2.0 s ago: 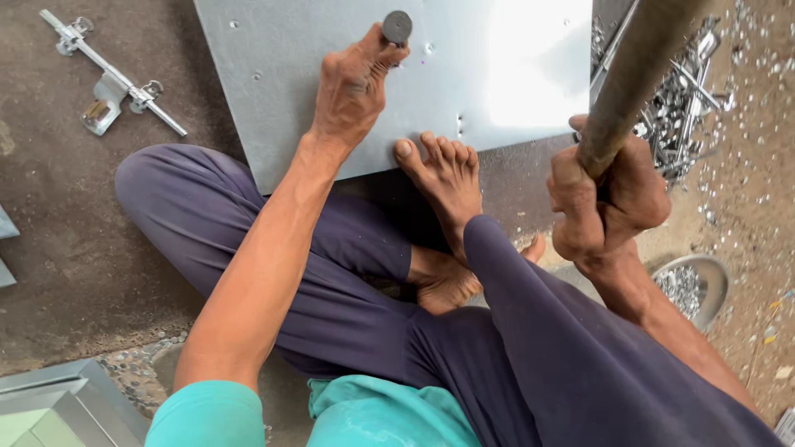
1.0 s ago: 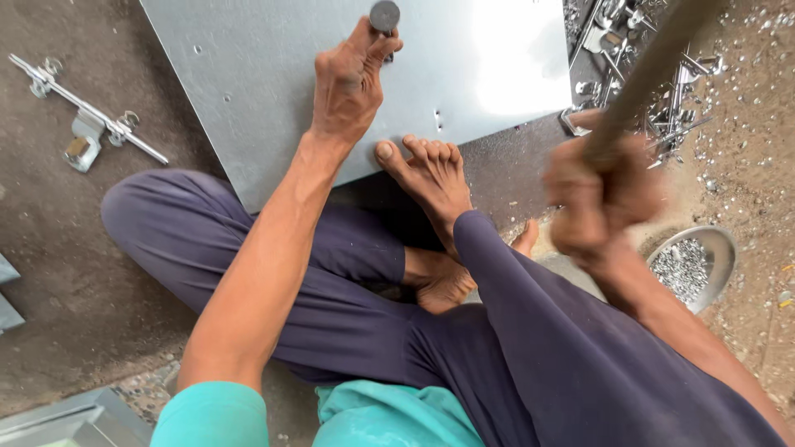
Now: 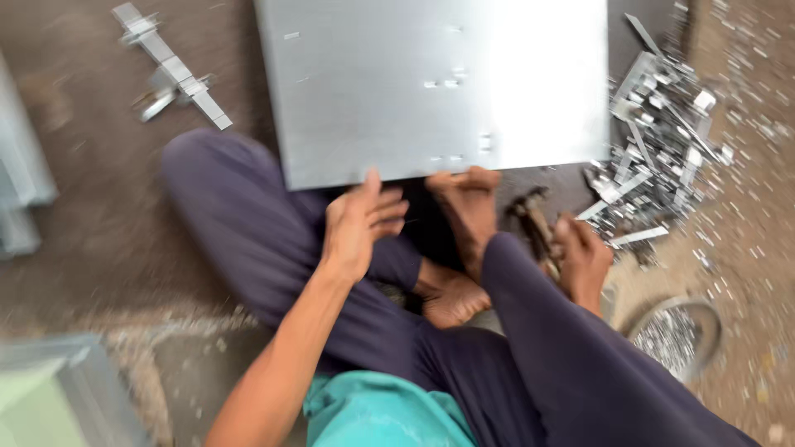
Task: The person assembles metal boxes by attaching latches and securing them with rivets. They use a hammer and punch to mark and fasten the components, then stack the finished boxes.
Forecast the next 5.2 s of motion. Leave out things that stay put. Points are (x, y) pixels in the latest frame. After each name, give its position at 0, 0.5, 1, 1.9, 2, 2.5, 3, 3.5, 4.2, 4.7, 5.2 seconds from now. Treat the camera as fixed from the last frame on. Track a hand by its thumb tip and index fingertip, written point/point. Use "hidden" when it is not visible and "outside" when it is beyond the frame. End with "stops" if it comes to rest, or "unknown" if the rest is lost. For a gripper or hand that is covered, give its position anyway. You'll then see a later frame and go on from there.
galvanized sheet metal box lid: (437, 84) (437, 42) (437, 42) (437, 42) (437, 42) (437, 42) (437, 42) (437, 42) (437, 42) (437, 42) (458, 3)
wooden-handled hammer: (539, 230) (563, 259) stops
steel punch: (422, 117) (420, 182) (420, 237) (420, 237) (420, 237) (420, 237) (420, 237) (420, 237) (420, 237) hidden hidden
chrome sliding latch bolt with hasp: (171, 70) (171, 70) (152, 63) (164, 93) stops
small chrome guide bracket: (195, 88) (173, 93) (154, 97) (159, 163) (257, 168) (461, 142) (452, 166) (460, 172) (449, 95) (446, 98) hidden
left hand: (373, 175)/(387, 179) (191, 65)/(112, 43) (176, 114)/(140, 82) (169, 190)/(156, 177) (258, 190)/(252, 167) (460, 165)/(462, 145) (445, 183)/(446, 166) (451, 185)/(454, 167) (433, 91)/(430, 85) (453, 176)/(452, 162) (432, 202)/(432, 130)
right hand: (558, 223)/(555, 215) (550, 160)/(546, 148) (576, 138)/(584, 130) (576, 133)/(579, 134) (584, 132)/(586, 134) (474, 166)/(475, 160) (486, 165)/(482, 151) (472, 176)/(470, 163) (463, 94)/(472, 90) (459, 107)/(463, 75) (522, 102)/(549, 93)

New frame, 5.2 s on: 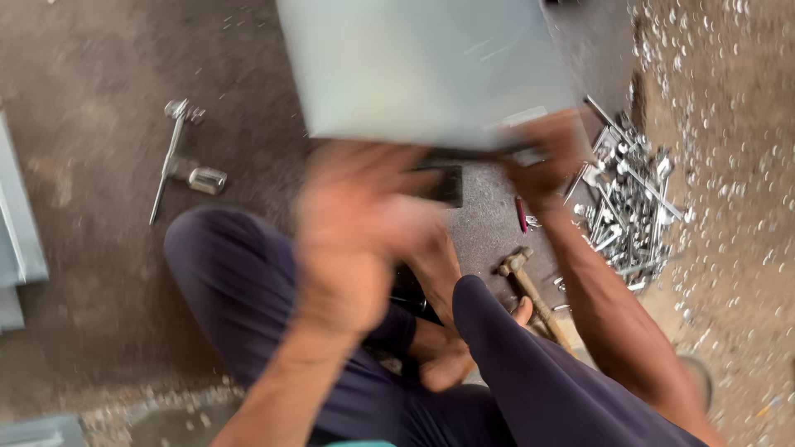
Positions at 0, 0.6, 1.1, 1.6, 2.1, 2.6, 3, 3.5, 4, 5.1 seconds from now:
galvanized sheet metal box lid: (429, 68) (408, 114) (422, 96) (418, 69) (405, 52) (382, 99) (368, 113) (375, 119) (382, 127) (393, 106)
wooden-handled hammer: (534, 296) (534, 296) (534, 296) (534, 296) (535, 289) (536, 283) (537, 279) (529, 224) (500, 178) (539, 107)
rectangular steel anvil block: (437, 186) hidden hidden (455, 187) (432, 151) (430, 161) (429, 168) (428, 177) stops
left hand: (421, 218)/(416, 162) (382, 206)/(383, 188) (445, 169)/(442, 180) (421, 119)/(430, 123) (407, 93)/(413, 103) (399, 185)/(397, 190) (390, 172)/(384, 160) (390, 171)/(383, 159) (394, 169)/(389, 158) (390, 146)/(392, 152)
right hand: (491, 142)/(511, 132) (474, 164)/(476, 179) (500, 180)/(466, 172) (432, 220)/(462, 160) (417, 145)/(451, 121) (489, 180)/(496, 180) (398, 225)/(383, 207) (395, 235)/(379, 215) (397, 230)/(386, 214) (494, 165)/(521, 157)

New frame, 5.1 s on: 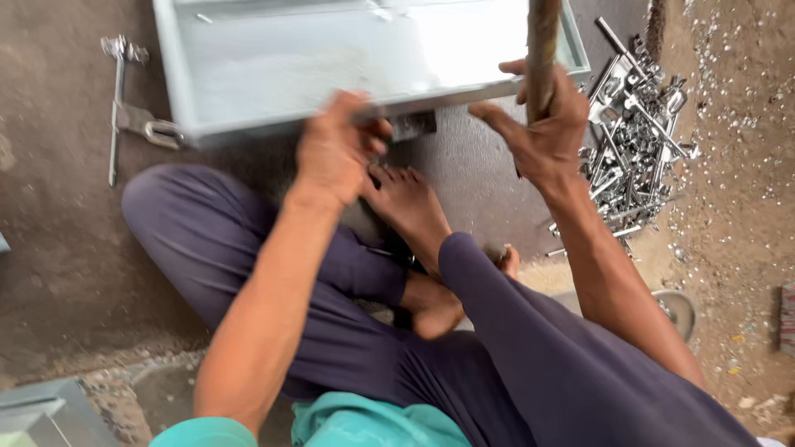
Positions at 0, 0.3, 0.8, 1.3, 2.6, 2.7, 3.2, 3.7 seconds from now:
galvanized sheet metal box lid: (366, 52) (384, 52) (408, 53) (399, 64) (375, 39) stops
wooden-handled hammer: (542, 50) (538, 58) (499, 143) (543, 170) (513, 225) stops
left hand: (365, 102)/(369, 108) (406, 126)/(395, 123) (386, 130)/(371, 108) (378, 131)/(357, 106) (492, 172)/(490, 150) (491, 173)/(490, 153) (481, 167)/(478, 152) (498, 169)/(494, 163)
right hand: (487, 120)/(518, 110) (483, 125)/(510, 122) (382, 207)/(367, 186) (381, 205)/(362, 183) (563, 134)/(570, 134) (557, 128)/(567, 117) (560, 131)/(559, 140) (517, 175)/(516, 171)

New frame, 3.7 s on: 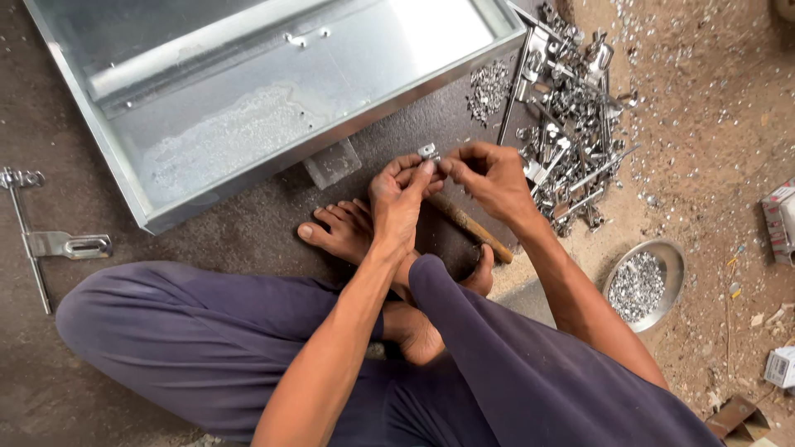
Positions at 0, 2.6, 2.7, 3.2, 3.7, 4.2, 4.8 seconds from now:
galvanized sheet metal box lid: (261, 75) (234, 19) (232, 12) outside (290, 97) (314, 45) (302, 103)
wooden-handled hammer: (466, 221) (466, 221) (466, 221) (466, 221) (466, 221) (466, 221) (438, 189)
small chrome latch staple: (429, 154) outside outside (275, 24) hidden hidden hidden
left hand: (427, 166)/(425, 161) outside outside (252, 10)/outside (314, 217)/(317, 202) (287, 130)/(299, 129) (333, 193)/(320, 185)
right hand: (447, 168)/(447, 163) outside outside (319, 18)/(304, 3) (329, 150)/(330, 155) (337, 113)/(341, 113) (418, 164)/(430, 148)

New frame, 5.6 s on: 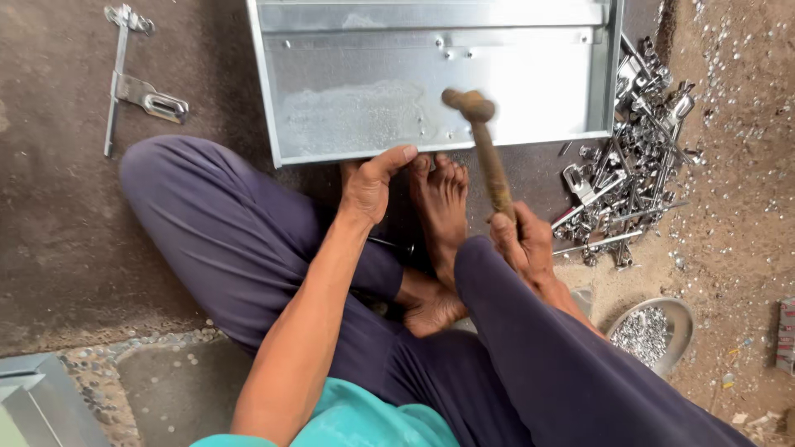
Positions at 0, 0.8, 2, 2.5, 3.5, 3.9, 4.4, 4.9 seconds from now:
galvanized sheet metal box lid: (435, 68) (428, 73) (466, 50) (467, 63) (458, 86) (451, 85) (459, 35) outside
wooden-handled hammer: (488, 161) (463, 172) (501, 214) (500, 202) (483, 154) (480, 167) (544, 176) (513, 174)
left hand: (405, 153)/(399, 136) (401, 152)/(400, 140) (403, 97)/(420, 101) (307, 43)/(313, 65) (341, 99)/(316, 89) (340, 108)/(312, 96) (333, 103)/(309, 94) (401, 95)/(363, 72)
right hand: (500, 214)/(496, 220) (461, 213)/(459, 216) (458, 140)/(474, 102) (508, 230)/(531, 208) (404, 163)/(420, 143) (403, 176)/(421, 155) (470, 201)/(486, 195) (502, 202)/(524, 169)

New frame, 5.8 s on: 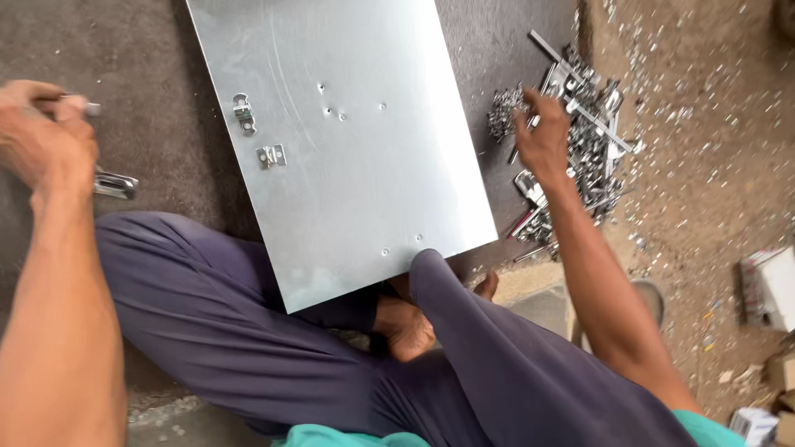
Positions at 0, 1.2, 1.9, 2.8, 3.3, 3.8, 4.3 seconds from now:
chrome sliding latch bolt with hasp: (84, 161) (331, 104) (300, 94) (292, 92) (295, 91) (298, 86) (306, 62)
left hand: (80, 107)/(59, 94) (398, 100)/(402, 97) (334, 89)/(330, 82) (331, 88)/(331, 73) (329, 89)/(331, 74) (329, 91)/(323, 69) (309, 200)/(275, 98)
right hand: (514, 111)/(522, 90) (529, 98)/(529, 94) (342, 62)/(345, 59) (348, 71)/(346, 63) (344, 90)/(369, 54) (346, 91)/(352, 67) (371, 74)/(354, 45)

